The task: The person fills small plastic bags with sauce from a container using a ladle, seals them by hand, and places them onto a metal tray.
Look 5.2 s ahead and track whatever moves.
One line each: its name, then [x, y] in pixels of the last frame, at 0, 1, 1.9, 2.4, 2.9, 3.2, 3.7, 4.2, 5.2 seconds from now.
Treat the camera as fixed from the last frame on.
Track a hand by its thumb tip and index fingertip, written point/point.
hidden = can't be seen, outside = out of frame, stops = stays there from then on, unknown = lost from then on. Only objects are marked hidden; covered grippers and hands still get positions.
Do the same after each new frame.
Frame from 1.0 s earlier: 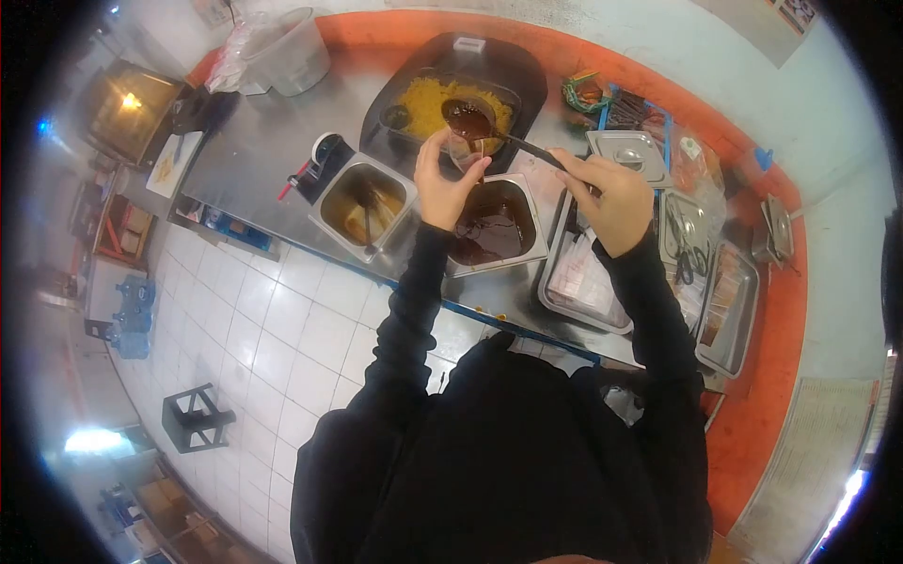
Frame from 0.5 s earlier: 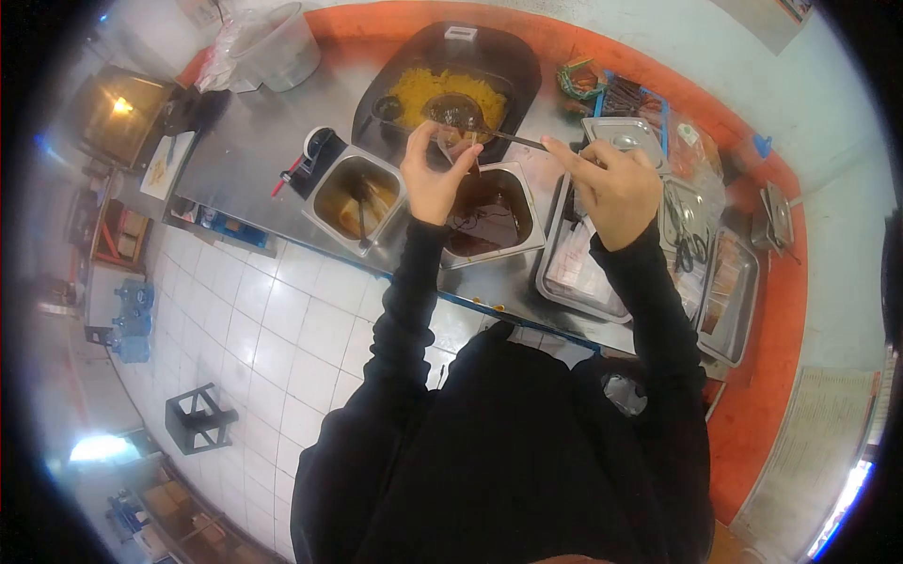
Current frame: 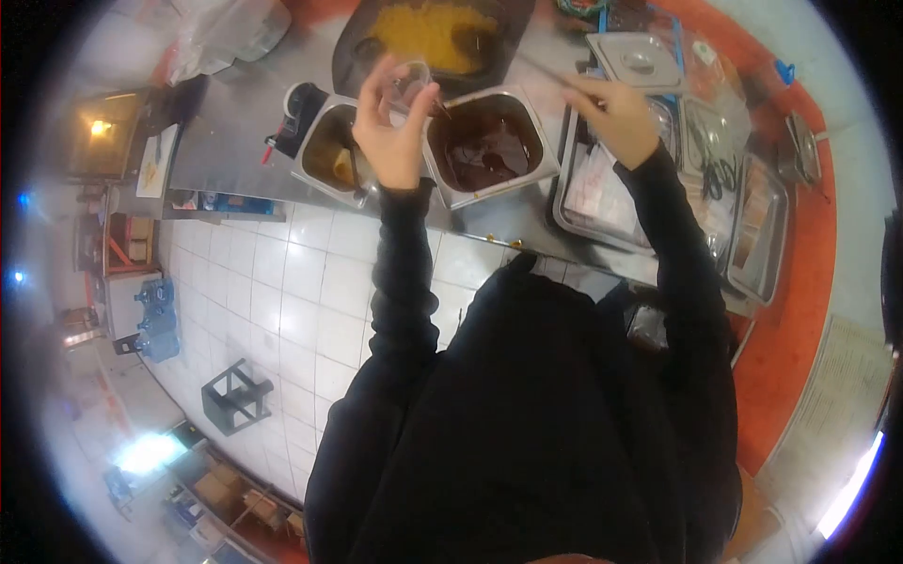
dark-handled sauce ladle: [522, 59] hidden [501, 163] stops
small clear zip bag of sauce: [411, 93] [649, 212] [748, 363] [774, 352] [790, 319] [770, 279] [747, 257] [753, 259] hidden
left hand: [440, 93]/[401, 62] [628, 194]/[623, 190] [741, 371]/[742, 367] [778, 345]/[782, 340] [788, 311]/[792, 306] [770, 285]/[772, 273] [746, 256]/[745, 246] [752, 249]/[751, 246] [623, 301]/[623, 295]
right hand: [566, 96]/[559, 75] [672, 218]/[674, 207] [746, 364]/[753, 363] [778, 350]/[782, 348] [794, 314]/[799, 311] [778, 276]/[778, 274] [749, 244]/[749, 241] [756, 254]/[756, 251] [657, 177]/[646, 164]

